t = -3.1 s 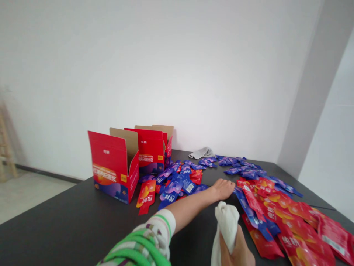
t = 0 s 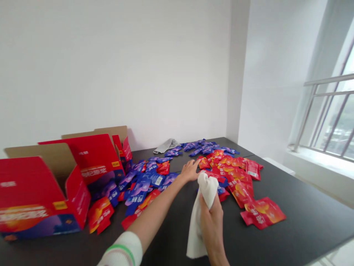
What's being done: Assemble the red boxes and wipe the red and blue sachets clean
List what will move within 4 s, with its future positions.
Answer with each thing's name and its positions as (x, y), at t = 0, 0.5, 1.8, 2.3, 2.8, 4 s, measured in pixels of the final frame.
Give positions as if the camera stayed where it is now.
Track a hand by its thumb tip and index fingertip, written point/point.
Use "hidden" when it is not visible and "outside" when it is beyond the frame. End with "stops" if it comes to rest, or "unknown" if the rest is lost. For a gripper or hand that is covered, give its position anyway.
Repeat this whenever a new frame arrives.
white cloth: (202, 211) (201, 200) (195, 205) (180, 228) (194, 208) (194, 204)
red sachet: (204, 163) (201, 160) (182, 194) (190, 206) (181, 216) (179, 213)
left hand: (202, 173)/(199, 160) (204, 165)/(201, 161) (185, 193)/(183, 193) (173, 228)/(173, 231) (175, 225)/(175, 229) (175, 227)/(171, 232)
right hand: (203, 195)/(208, 183) (200, 195)/(205, 183) (197, 203)/(201, 189) (179, 225)/(182, 209) (182, 206)/(189, 205) (188, 207)/(188, 200)

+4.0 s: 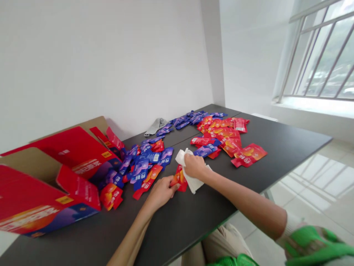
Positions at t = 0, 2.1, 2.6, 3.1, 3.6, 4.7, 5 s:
white cloth: (189, 168) (209, 141) (197, 149) (192, 176) (188, 189) (196, 166) (185, 189)
red sachet: (179, 179) (139, 162) stops
red sachet: (202, 141) hidden (184, 148) (177, 183) (173, 189) (183, 183) (175, 190)
right hand: (184, 172)/(183, 167) (212, 135)/(215, 131) (198, 143)/(198, 139) (185, 175)/(183, 166) (185, 179)/(183, 170) (191, 158)/(190, 155) (183, 184)/(180, 175)

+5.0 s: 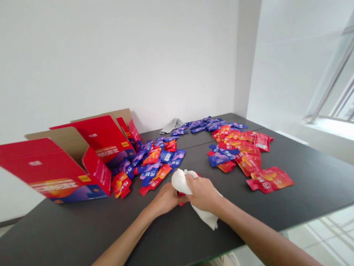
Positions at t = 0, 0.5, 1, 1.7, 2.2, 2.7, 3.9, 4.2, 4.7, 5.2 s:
white cloth: (192, 195) (197, 194) (197, 191) (193, 200) (200, 190) (199, 188) (240, 147) (234, 148) (196, 184) (206, 180)
red sachet: (183, 194) (183, 191) (183, 189) (180, 193) (183, 191) (185, 189) (145, 168) stops
blue sachet: (221, 158) (221, 158) (221, 158) (221, 158) (221, 158) (221, 158) (215, 152) (214, 150) (188, 179) (191, 178)
right hand: (191, 190)/(189, 179) (192, 187)/(191, 176) (194, 183)/(193, 174) (192, 189)/(190, 177) (195, 183)/(193, 173) (197, 180)/(195, 171) (248, 140)/(255, 135) (239, 141)/(246, 135) (194, 177)/(193, 169) (201, 173)/(200, 167)

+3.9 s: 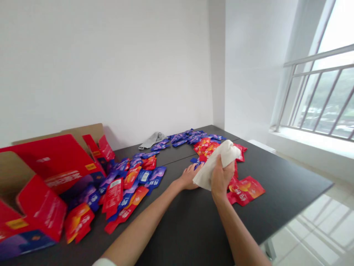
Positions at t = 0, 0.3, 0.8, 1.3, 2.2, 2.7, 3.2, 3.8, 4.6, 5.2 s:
white cloth: (217, 163) (212, 164) (176, 209) (188, 201) (198, 178) (170, 215) (184, 207) (194, 194) (223, 159) (207, 166)
blue sachet: (197, 167) (195, 166) (166, 203) (170, 202) (170, 207) (168, 218) (167, 213) (149, 194) (138, 184) (138, 184)
red sachet: (198, 189) (198, 189) (198, 189) (198, 189) (198, 189) (198, 189) (198, 189) (198, 189) (192, 182) (188, 177)
left hand: (201, 186)/(203, 165) (195, 174)/(197, 170) (169, 205)/(167, 217) (169, 207)/(166, 222) (150, 213)/(164, 204) (170, 221)/(170, 206) (170, 222)/(169, 208) (144, 195)/(143, 193) (207, 188)/(204, 166) (185, 178)/(184, 181)
right hand: (223, 155)/(229, 150) (215, 156)/(221, 150) (174, 200)/(173, 190) (181, 194)/(181, 186) (197, 168)/(198, 162) (172, 212)/(169, 200) (177, 202)/(176, 192) (193, 182)/(195, 177) (225, 155)/(231, 148) (210, 156)/(212, 150)

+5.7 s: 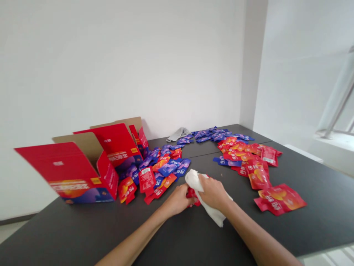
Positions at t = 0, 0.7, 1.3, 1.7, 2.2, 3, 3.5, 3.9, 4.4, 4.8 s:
white cloth: (204, 196) (210, 193) (206, 196) (213, 190) (204, 199) (213, 192) (219, 183) (226, 175) (248, 160) (243, 161)
red sachet: (192, 195) (194, 192) (192, 194) (196, 191) (190, 195) (196, 190) (180, 168) (176, 170) stops
blue sachet: (227, 162) (227, 162) (227, 162) (227, 162) (227, 162) (227, 162) (227, 162) (227, 162) (227, 162) (227, 153)
left hand: (193, 201)/(195, 195) (195, 200)/(195, 195) (195, 199)/(196, 194) (196, 199)/(194, 194) (196, 200)/(196, 192) (195, 199)/(194, 193) (173, 173)/(174, 168) (175, 180)/(173, 174) (227, 171)/(223, 156) (226, 161)/(222, 160)
right hand: (203, 188)/(200, 179) (209, 185)/(207, 176) (206, 189)/(203, 179) (209, 187)/(207, 179) (205, 191)/(202, 182) (208, 187)/(206, 180) (221, 175)/(222, 171) (229, 165)/(232, 161) (254, 153)/(259, 151) (248, 153)/(254, 149)

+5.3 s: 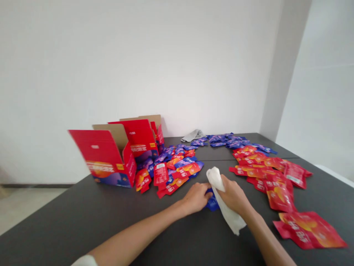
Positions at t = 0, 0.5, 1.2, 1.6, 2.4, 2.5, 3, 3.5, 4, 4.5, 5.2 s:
white cloth: (224, 198) (226, 191) (230, 196) (225, 210) (236, 197) (236, 196) (254, 178) (267, 172) (234, 189) (226, 195) (239, 185)
red sachet: (189, 170) (189, 170) (189, 170) (189, 170) (189, 170) (189, 170) (196, 169) (197, 173) stops
blue sachet: (212, 201) (207, 208) (207, 203) (203, 209) (176, 164) (181, 172) stops
red sachet: (246, 171) (246, 171) (246, 171) (246, 171) (246, 171) (246, 171) (246, 171) (249, 169) (222, 185) (214, 196) (176, 162)
left hand: (213, 193)/(213, 193) (211, 203)/(209, 201) (210, 200)/(209, 199) (209, 200)/(208, 197) (175, 165)/(177, 165) (165, 168)/(168, 165) (207, 179)/(208, 168) (247, 174)/(246, 167) (226, 190)/(223, 189) (214, 199)/(216, 201) (195, 172)/(196, 162)
right hand: (221, 185)/(221, 180) (222, 192)/(223, 189) (223, 190)/(228, 189) (219, 195)/(221, 189) (234, 185)/(236, 179) (233, 186)/(235, 180) (260, 168)/(264, 166) (270, 167)/(280, 162) (232, 176)/(232, 170) (229, 186)/(229, 181) (242, 174)/(245, 172)

